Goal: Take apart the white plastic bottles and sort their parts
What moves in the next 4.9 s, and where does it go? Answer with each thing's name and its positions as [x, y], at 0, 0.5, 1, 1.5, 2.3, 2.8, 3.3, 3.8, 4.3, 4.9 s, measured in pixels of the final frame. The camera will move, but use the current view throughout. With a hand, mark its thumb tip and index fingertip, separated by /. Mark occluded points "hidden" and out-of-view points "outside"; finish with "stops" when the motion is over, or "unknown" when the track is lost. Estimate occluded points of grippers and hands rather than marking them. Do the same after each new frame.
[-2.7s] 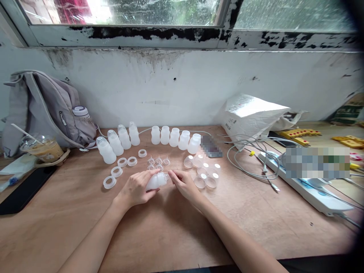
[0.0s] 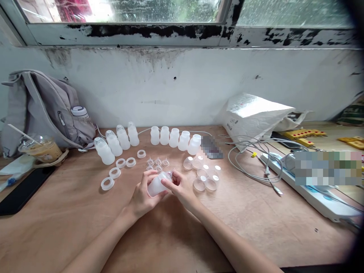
white plastic baby bottle: [156, 185] [153, 196] [160, 192] [161, 191] [157, 184] [156, 182] [149, 185] [149, 188] [153, 195] [161, 194]
white screw collar with clear nipple: [166, 179] [165, 178] [170, 176] [170, 178] [165, 176] [164, 176] [160, 178] [163, 181] [168, 189] [172, 186]
clear dome cap: [200, 184] [200, 184] [200, 184] [200, 184] [200, 184] [199, 184] [175, 168] [171, 178] [173, 187] [175, 184]
left hand: [166, 193]/[157, 173] [161, 186]/[163, 173] [165, 193]/[163, 171] [170, 193]/[161, 174] [165, 191]/[159, 168] [163, 192]/[161, 170] [158, 194]/[157, 175] [160, 196]/[161, 181] [163, 202]/[166, 189] [172, 199]/[169, 185]
right hand: [162, 180]/[173, 184] [166, 182]/[163, 180] [170, 181]/[163, 175] [168, 185]/[163, 177] [169, 182]/[168, 174] [201, 180]/[200, 179] [180, 165]/[179, 163] [174, 173]/[173, 172] [175, 175]/[172, 187] [176, 172]/[173, 181]

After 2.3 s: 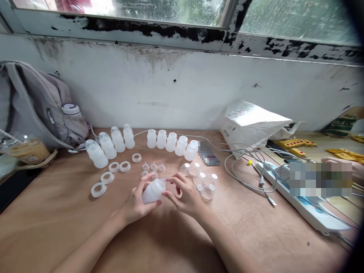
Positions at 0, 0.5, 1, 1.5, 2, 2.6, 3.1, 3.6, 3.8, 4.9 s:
white plastic baby bottle: [152, 193] [153, 189] [146, 192] [145, 196] [148, 205] [156, 204] [162, 193] [160, 191] [161, 191] [139, 139]
white screw collar with clear nipple: [161, 185] [159, 184] [155, 187] [158, 190] [164, 198] [167, 195] [171, 187] [164, 183] [163, 181] [139, 129]
clear dome cap: [197, 190] [194, 193] [171, 178] [166, 186] [168, 196] [170, 193] [175, 184] [164, 180] [164, 178] [139, 126]
left hand: [160, 202]/[155, 175] [158, 202]/[157, 177] [152, 204]/[152, 182] [155, 207]/[156, 189] [157, 214]/[161, 198] [167, 210]/[165, 194] [163, 203]/[161, 182] [164, 206]/[161, 185] [165, 207]/[157, 176] [142, 129]/[140, 123]
right hand: [165, 192]/[164, 183] [197, 189]/[196, 187] [177, 175]/[176, 172] [170, 182]/[169, 181] [172, 184]/[167, 196] [172, 180]/[168, 190] [175, 170]/[162, 179] [176, 170]/[169, 176] [179, 170]/[173, 176] [179, 171]/[172, 177]

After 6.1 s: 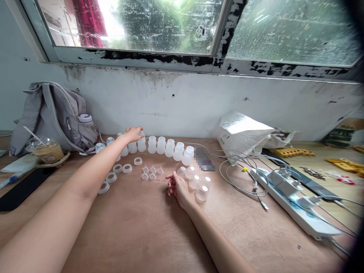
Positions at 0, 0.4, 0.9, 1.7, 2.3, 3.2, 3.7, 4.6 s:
white screw ring: [127, 168] [127, 168] [128, 169] [128, 170] [140, 180] [147, 189] [146, 189] [149, 186]
clear silicone nipple: [152, 177] [152, 177] [152, 177] [152, 177] [152, 179] [148, 187] stops
left hand: [144, 135]/[142, 131] [143, 135]/[143, 131] [140, 161]/[142, 157] [131, 174]/[132, 172] [144, 182]/[142, 180] [151, 197]/[152, 184] [149, 191]/[151, 185] [147, 179]/[150, 180]
right hand: [173, 171]/[167, 177] [173, 172]/[167, 177] [173, 172]/[167, 179] [157, 179]/[157, 178] [155, 179]/[155, 178] [155, 183]/[153, 180] [156, 183]/[153, 181] [152, 184]/[150, 184]

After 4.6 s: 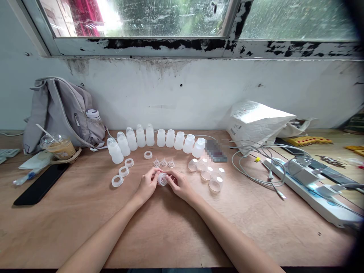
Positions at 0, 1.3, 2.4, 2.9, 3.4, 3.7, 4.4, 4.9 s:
left hand: [161, 172]/[163, 173] [164, 177]/[167, 175] [163, 178]/[164, 176] [163, 176]/[162, 175] [163, 176]/[164, 177] [164, 179]/[165, 175] [165, 181]/[167, 176] [165, 184]/[168, 177]

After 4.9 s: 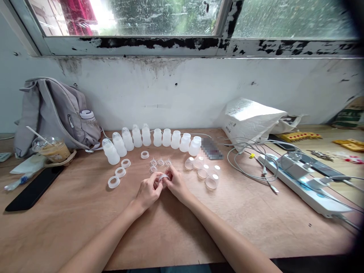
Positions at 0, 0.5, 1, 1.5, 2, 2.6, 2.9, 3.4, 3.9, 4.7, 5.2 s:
white screw ring: [163, 177] [162, 178] [160, 177] [154, 176] [155, 177] [165, 167] [169, 164] [169, 163] [172, 162] [169, 171] [167, 175]
clear silicone nipple: [163, 179] [162, 180] [160, 179] [158, 176] [158, 178] [168, 168] [172, 165] [172, 164] [175, 164] [173, 170] [171, 174]
white plastic baby bottle: [158, 137] [158, 137] [158, 137] [158, 137] [158, 137] [158, 137] [158, 137] [150, 154] [155, 179] stops
left hand: [161, 183]/[164, 176] [161, 180]/[164, 177] [160, 178]/[161, 177] [155, 172]/[158, 172] [154, 170]/[156, 177] [157, 164]/[157, 159] [159, 136]/[159, 129] [150, 147]/[151, 148] [163, 179]/[154, 165] [161, 182]/[161, 171] [161, 184]/[162, 172]
right hand: [166, 178]/[167, 177] [165, 179]/[167, 178] [163, 176]/[164, 178] [163, 174]/[161, 175] [160, 177]/[162, 183] [172, 170]/[173, 175] [177, 166]/[176, 170] [177, 166]/[175, 169] [178, 165]/[177, 167] [178, 170]/[177, 171] [176, 173]/[175, 175]

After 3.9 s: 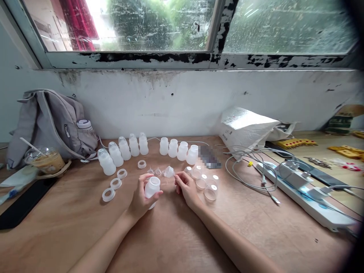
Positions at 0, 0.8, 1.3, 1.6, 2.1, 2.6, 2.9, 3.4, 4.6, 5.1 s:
white screw ring: [169, 172] [166, 182] [163, 187] [163, 188] [164, 191] [165, 193] [166, 193] [168, 193] [165, 188] [164, 187]
clear silicone nipple: [172, 174] [170, 181] [168, 185] [168, 187] [169, 190] [170, 192] [172, 191] [173, 190] [170, 185] [169, 185]
white plastic baby bottle: [151, 192] [155, 189] [154, 192] [154, 192] [155, 195] [156, 197] [157, 197] [160, 197] [157, 193] [154, 191]
clear dome cap: [188, 171] [188, 171] [188, 171] [188, 171] [188, 171] [188, 171] [188, 171] [188, 171] [185, 178] [177, 180]
left hand: [159, 191]/[151, 176] [158, 194]/[157, 182] [158, 196]/[159, 183] [159, 197]/[159, 184] [160, 200]/[161, 187] [162, 203]/[163, 185] [166, 205]/[164, 186] [166, 203]/[163, 190] [164, 200]/[160, 186] [163, 199]/[159, 185]
right hand: [175, 175]/[175, 178] [175, 181]/[174, 182] [173, 185]/[172, 187] [172, 184]/[174, 192] [171, 186]/[176, 194] [167, 198]/[163, 186] [167, 193]/[166, 190] [164, 194]/[171, 194] [181, 178]/[183, 170] [178, 177]/[177, 171]

